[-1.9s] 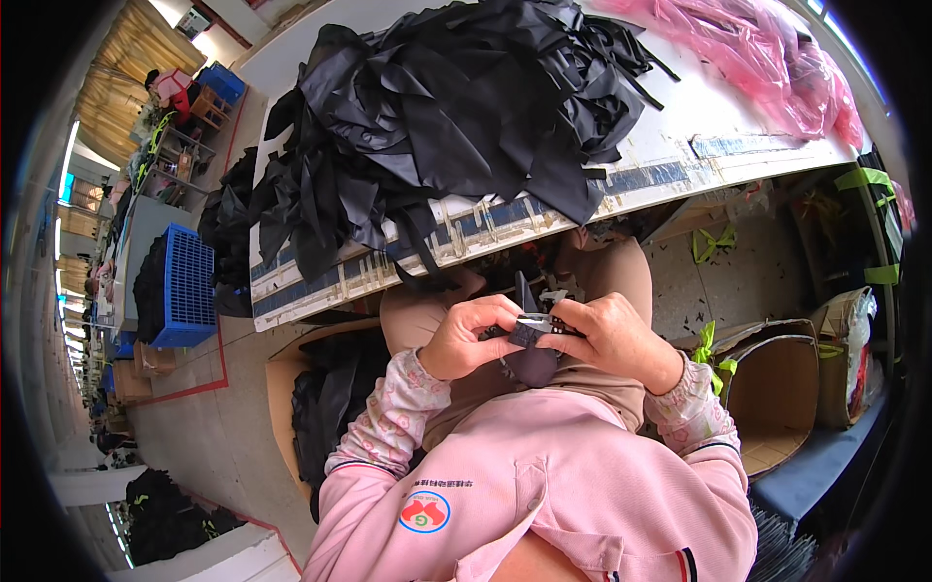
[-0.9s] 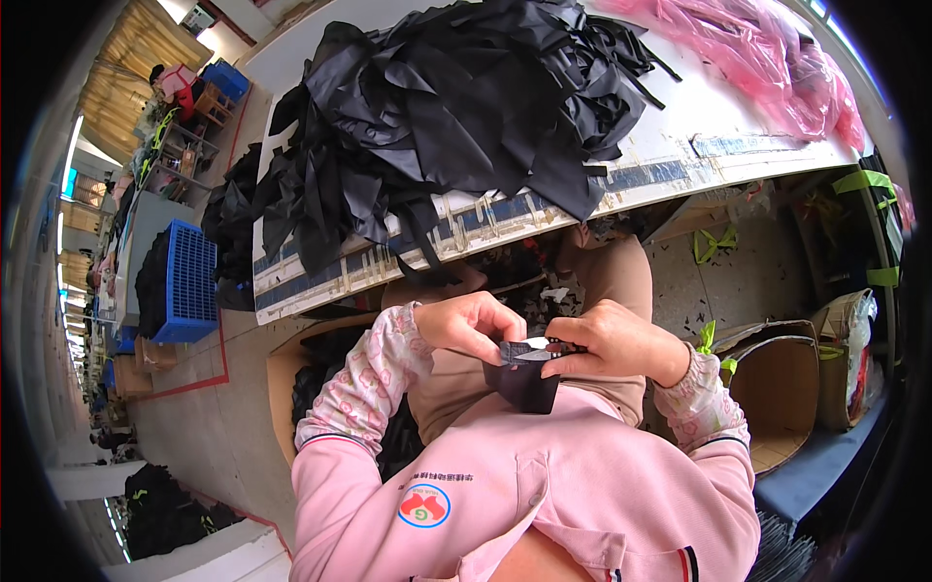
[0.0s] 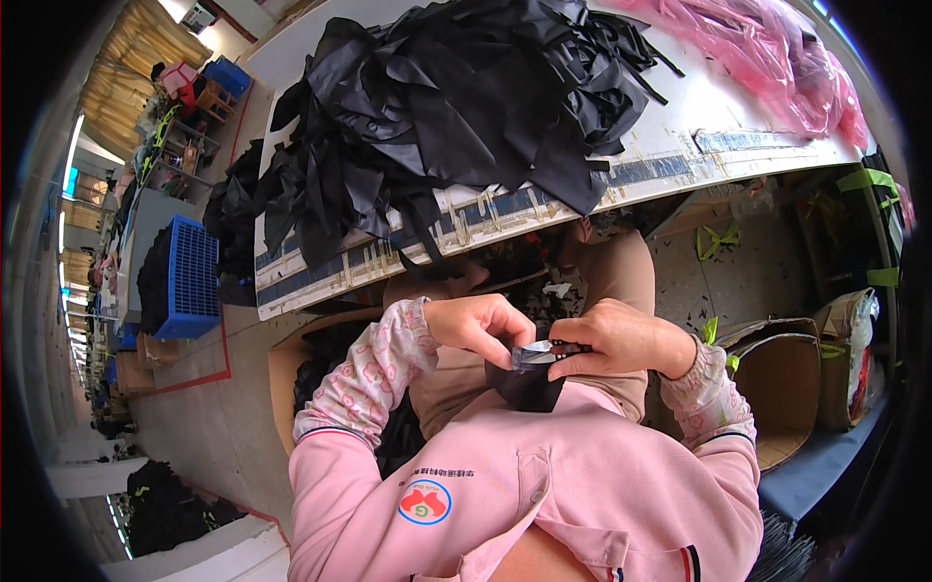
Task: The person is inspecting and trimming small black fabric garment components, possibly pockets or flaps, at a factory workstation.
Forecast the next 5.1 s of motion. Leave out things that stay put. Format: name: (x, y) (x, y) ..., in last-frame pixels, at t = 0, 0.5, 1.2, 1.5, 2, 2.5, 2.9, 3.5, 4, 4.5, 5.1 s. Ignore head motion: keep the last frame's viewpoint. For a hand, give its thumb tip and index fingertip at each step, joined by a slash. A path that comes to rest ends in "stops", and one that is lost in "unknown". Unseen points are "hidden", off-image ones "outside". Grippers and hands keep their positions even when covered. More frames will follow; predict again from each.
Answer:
small thread snips: (552, 349) (552, 306) (551, 307) (558, 306) (562, 348) (551, 354) (549, 355) (565, 313) (582, 289) (568, 291) (545, 320)
black fabric piece: (526, 381) (526, 294) (529, 303) (530, 306) (523, 380) (519, 383) (521, 387) (530, 366) (526, 352) hidden hidden
left hand: (513, 370)/(513, 367) (522, 304)/(519, 300) (528, 316)/(533, 307) (528, 317)/(529, 310) (504, 368)/(508, 362) (509, 374)/(508, 370) (509, 377)/(509, 371) (507, 360)/(515, 356) (495, 343)/(506, 336) (372, 442)/(364, 435) (445, 168)/(426, 157)
right hand: (558, 382)/(575, 354) (544, 329)/(571, 306) (541, 328)/(569, 308) (551, 327)/(581, 315) (566, 380)/(589, 352) (556, 387)/(576, 360) (553, 385)/(569, 363) (559, 345)/(561, 325) (561, 310)/(561, 312) (556, 291)/(559, 291) (531, 327)/(530, 326)

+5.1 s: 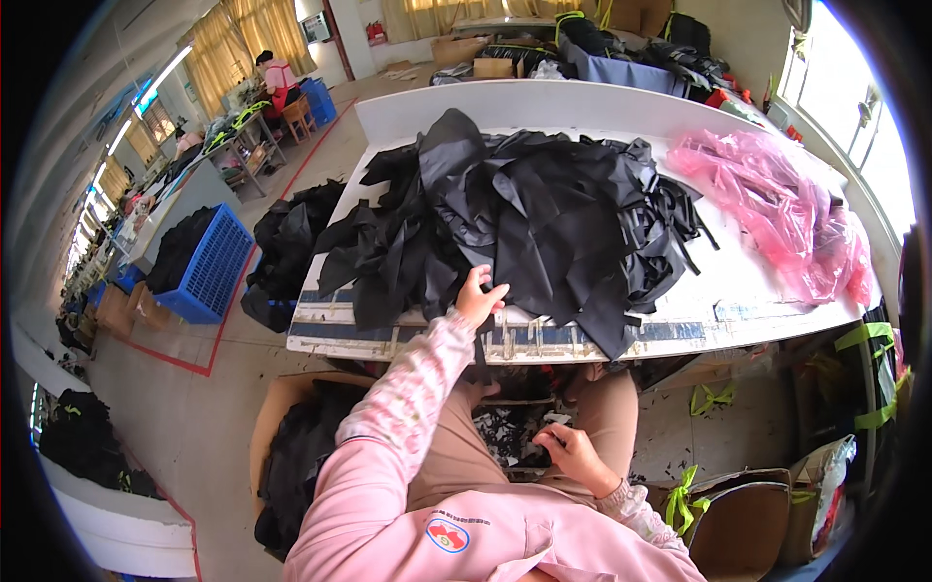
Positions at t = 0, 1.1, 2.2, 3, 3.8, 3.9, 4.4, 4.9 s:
small thread snips: (555, 438) hidden (557, 472) (620, 428) (595, 411) (614, 402) (623, 408) (578, 444)
black fabric piece: hidden (543, 388) (511, 436) (567, 439) (583, 374) (571, 380) (539, 407) (549, 404)
left hand: (507, 287)/(491, 271) (541, 496)/(541, 489) (483, 403)/(493, 395) (497, 459)/(500, 441) (553, 427)/(550, 410) (544, 425)/(544, 408) (498, 396)/(503, 384) (539, 427)/(523, 382)
right hand: (542, 441)/(540, 440) (545, 376)/(547, 362) (532, 479)/(558, 440) (617, 422)/(608, 409) (569, 415)/(575, 404) (589, 404)/(594, 402) (599, 412)/(605, 398) (558, 437)/(570, 409)

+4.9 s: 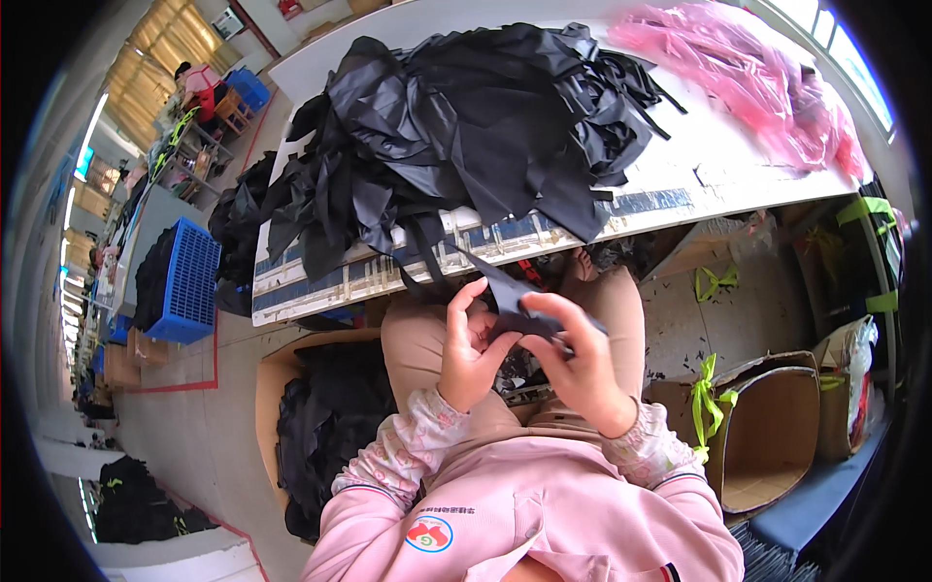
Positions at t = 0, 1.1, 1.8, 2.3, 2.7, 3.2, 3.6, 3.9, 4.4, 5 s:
small thread snips: (562, 345) (560, 341) (572, 316) (550, 334) (526, 357) (530, 352) (533, 354) (546, 353) (550, 363) (545, 366)
black fabric piece: (517, 303) (532, 368) (545, 379) (511, 321) (518, 313) (526, 324) (528, 325) (529, 331) (527, 351) (534, 378)
left hand: (514, 334)/(481, 282) (515, 349)/(521, 332) (522, 369)/(527, 354) (502, 344)/(502, 333) (501, 347)/(500, 334) (512, 352)/(509, 342) (516, 360)/(514, 349) (510, 358)/(513, 349) (510, 368)/(515, 356) (516, 382)/(523, 372)
right hand: (535, 340)/(541, 302) (537, 349)/(544, 343) (538, 345)/(539, 330) (538, 353)/(547, 345) (511, 378)/(527, 377) (516, 371)/(529, 366) (518, 369)/(536, 373) (533, 369)/(543, 381) (534, 383)/(562, 378) (536, 390)/(565, 378)

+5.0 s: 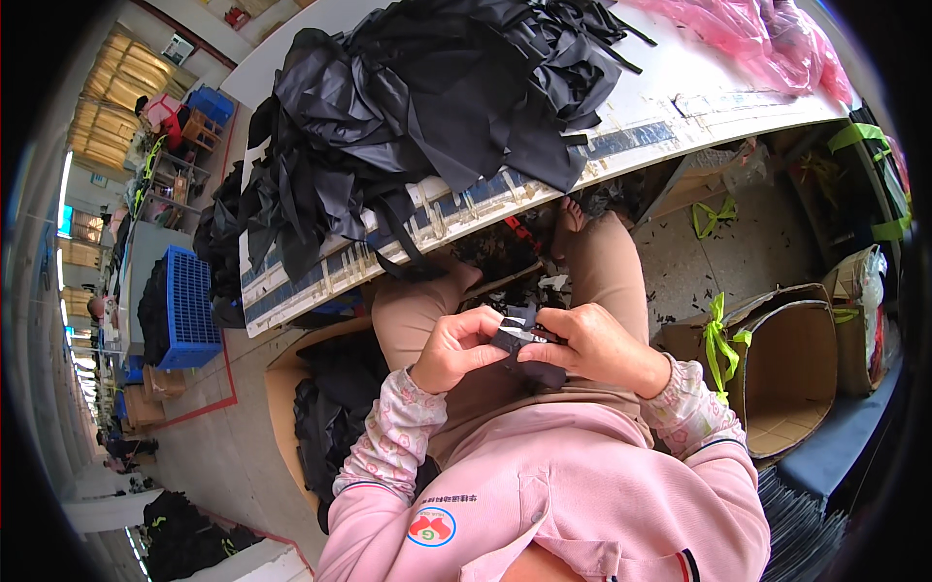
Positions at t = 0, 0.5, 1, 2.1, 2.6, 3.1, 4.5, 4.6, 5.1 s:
small thread snips: (533, 333) (546, 338) (540, 366) (545, 337) (540, 332) (538, 330) (572, 301) (572, 283) (571, 337)
black fabric piece: (524, 346) (527, 362) (524, 395) (521, 328) (522, 319) (514, 320) hidden hidden hidden
black fabric piece: hidden hidden hidden hidden hidden hidden (486, 176) (501, 207) (554, 318)
left hand: (505, 354)/(511, 342) (499, 359)/(504, 351) (494, 384)/(500, 379) (507, 339)/(514, 328) (512, 334)/(518, 326) (511, 336)/(512, 328) (448, 188)/(445, 190) (457, 225)/(455, 227) (494, 338)/(489, 295)
right hand: (526, 360)/(558, 342) (542, 369)/(564, 352) (541, 396)/(559, 367) (536, 363)/(563, 342) (533, 358)/(563, 339) (531, 350)/(566, 337) (552, 315)/(560, 292) (545, 296)/(560, 255) (547, 353)/(541, 342)

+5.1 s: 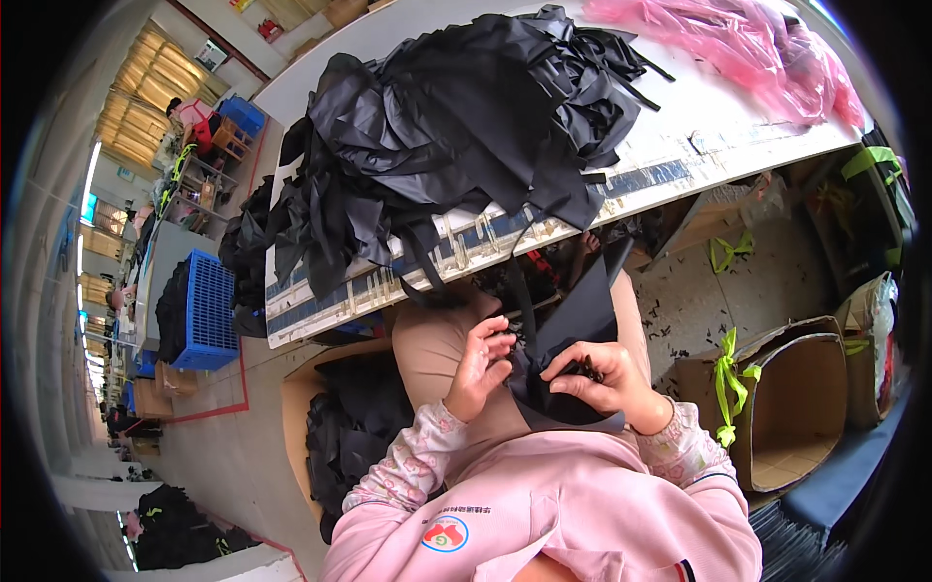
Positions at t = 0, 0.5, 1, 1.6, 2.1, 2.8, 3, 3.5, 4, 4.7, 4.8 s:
small thread snips: (580, 368) (608, 279) (570, 309) (628, 316) (547, 343) (554, 347) (551, 348) (553, 338) (549, 331) (527, 362) (527, 361)
black fabric piece: (565, 349) (525, 335) (506, 330) (521, 323) (535, 336) (524, 361) (528, 376) (529, 370) (533, 377) (514, 328) (515, 328)
left hand: (507, 365)/(505, 325) (498, 347)/(509, 320) (466, 337)/(485, 320) (481, 344)/(451, 297) (511, 359)/(504, 339) (500, 355)/(507, 354) (509, 358)/(514, 352) (518, 378)/(520, 363) (517, 379)/(520, 364) (496, 351)/(492, 339) (499, 354)/(495, 341)
right hand: (556, 382)/(551, 371) (588, 285)/(563, 272) (544, 333)/(543, 308) (588, 316)/(598, 288) (524, 349)/(528, 328) (531, 360)/(537, 350) (528, 364)/(536, 355) (528, 352)/(538, 347) (524, 358)/(521, 337) (517, 380)/(532, 384) (514, 381)/(532, 379)

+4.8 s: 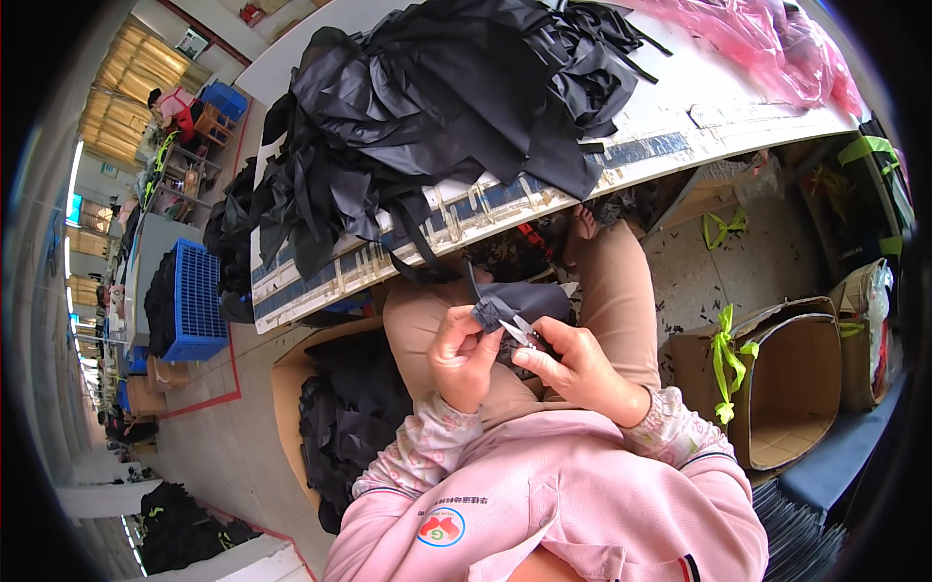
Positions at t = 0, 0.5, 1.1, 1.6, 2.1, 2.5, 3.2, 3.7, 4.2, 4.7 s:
small thread snips: (529, 338) (526, 334) (533, 337) (550, 336) (550, 347) (557, 347) (564, 358) (559, 376) (558, 379) (557, 363)
black fabric piece: (515, 303) (521, 307) (526, 314) (522, 330) (528, 351) (535, 360) (534, 394) (533, 405) (536, 409) (536, 413)
left hand: (499, 330)/(495, 317) (511, 339)/(509, 327) (517, 345)/(516, 334) (513, 352)/(518, 340) (519, 364)/(526, 353) (522, 370)/(528, 360) (504, 388)/(508, 382) (511, 396)/(513, 392) (514, 403)/(517, 397) (518, 407)/(516, 402)
right hand: (517, 359)/(534, 356) (514, 354)/(537, 345) (523, 352)/(545, 353) (541, 354)/(562, 356) (543, 370)/(573, 355) (549, 369)/(577, 358) (561, 387)/(581, 365) (560, 404)/(571, 377) (560, 403)/(575, 378) unknown

